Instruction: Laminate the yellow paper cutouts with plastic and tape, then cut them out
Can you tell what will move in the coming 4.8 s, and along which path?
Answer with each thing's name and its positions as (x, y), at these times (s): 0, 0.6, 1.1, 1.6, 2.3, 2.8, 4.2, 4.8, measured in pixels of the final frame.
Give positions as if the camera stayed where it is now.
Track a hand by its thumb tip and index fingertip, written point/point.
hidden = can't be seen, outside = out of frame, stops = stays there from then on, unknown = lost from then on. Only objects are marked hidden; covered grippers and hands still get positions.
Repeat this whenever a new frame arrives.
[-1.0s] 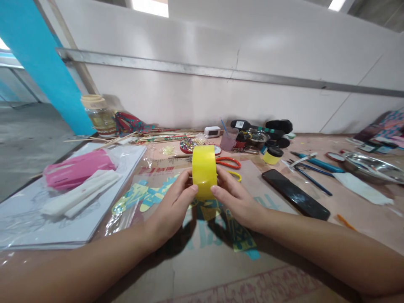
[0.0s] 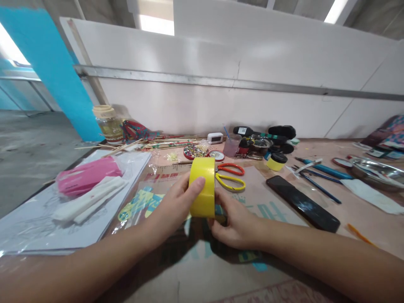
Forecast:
yellow tape roll: (202, 187) (220, 202) (205, 200) (208, 195) (186, 185) (201, 251) (210, 211) (215, 210)
left hand: (204, 174)/(213, 178) (222, 217)/(228, 198) (197, 181)/(191, 199) (206, 196)/(207, 167) (181, 175)/(177, 169) (206, 206)/(206, 215) (212, 195)/(210, 215) (214, 221)/(220, 210)
right hand: (211, 224)/(201, 202) (231, 187)/(218, 167) (240, 209)/(216, 204) (218, 178)/(197, 163) (211, 216)/(211, 180) (237, 293)/(216, 229) (213, 171)/(215, 185) (217, 166)/(214, 181)

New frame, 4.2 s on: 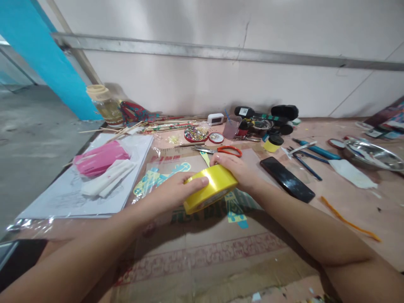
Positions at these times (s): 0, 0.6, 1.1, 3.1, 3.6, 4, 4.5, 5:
yellow tape roll: (209, 189) (213, 188) (205, 193) (211, 203) (213, 198) (212, 201) (211, 195) (211, 199)
left hand: (211, 178)/(209, 192) (211, 198)/(217, 188) (194, 152)/(216, 169) unknown
right hand: (213, 158)/(214, 169) (216, 153)/(213, 165) (208, 209)/(188, 171) (216, 191)/(203, 182) (219, 186)/(206, 176) (218, 189)/(205, 179) (220, 184)/(207, 172) (220, 188)/(204, 177)

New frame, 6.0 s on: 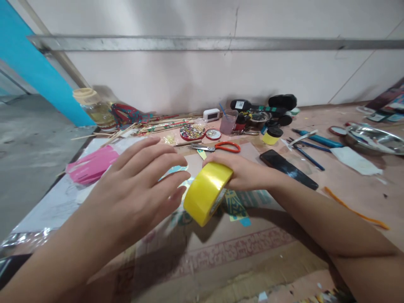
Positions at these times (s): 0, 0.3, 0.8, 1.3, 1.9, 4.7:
yellow tape roll: (208, 194) (207, 195) (207, 199) (211, 197) (210, 192) (200, 227)
left hand: (180, 185)/(190, 180) (183, 186)/(195, 184) (190, 194)/(199, 189) (184, 195)/(198, 195) (193, 185)/(200, 181) (189, 210)/(189, 211)
right hand: (216, 181)/(202, 170) (216, 183)/(201, 172) (217, 189)/(200, 177) (217, 183)/(202, 171) (215, 182)/(204, 169) (205, 282)/(191, 240)

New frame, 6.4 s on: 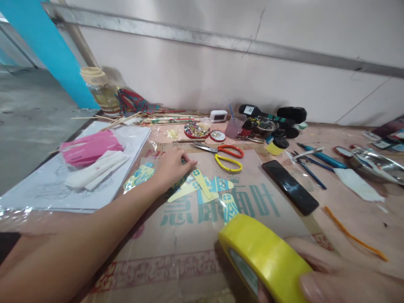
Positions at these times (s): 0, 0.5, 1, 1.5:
yellow tape roll: hidden hidden (271, 263) (284, 270)
left hand: (195, 162)/(188, 165) (197, 165)/(188, 165) (205, 196)/(205, 175) (250, 258)/(288, 269)

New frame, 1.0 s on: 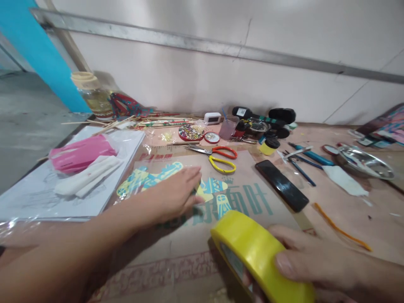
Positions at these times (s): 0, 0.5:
yellow tape roll: (259, 259) (272, 266)
left hand: (198, 198)/(199, 178) (240, 256)/(275, 265)
right hand: (275, 267)/(235, 275) (281, 183)/(269, 186)

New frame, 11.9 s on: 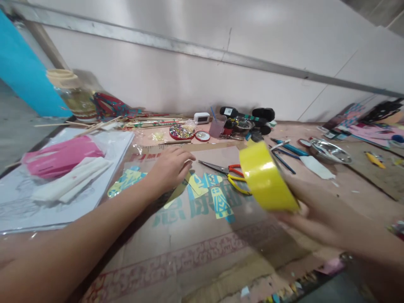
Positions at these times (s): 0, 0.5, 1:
left hand: (191, 161)/(194, 161) (180, 159)/(180, 160) (181, 161)/(179, 163)

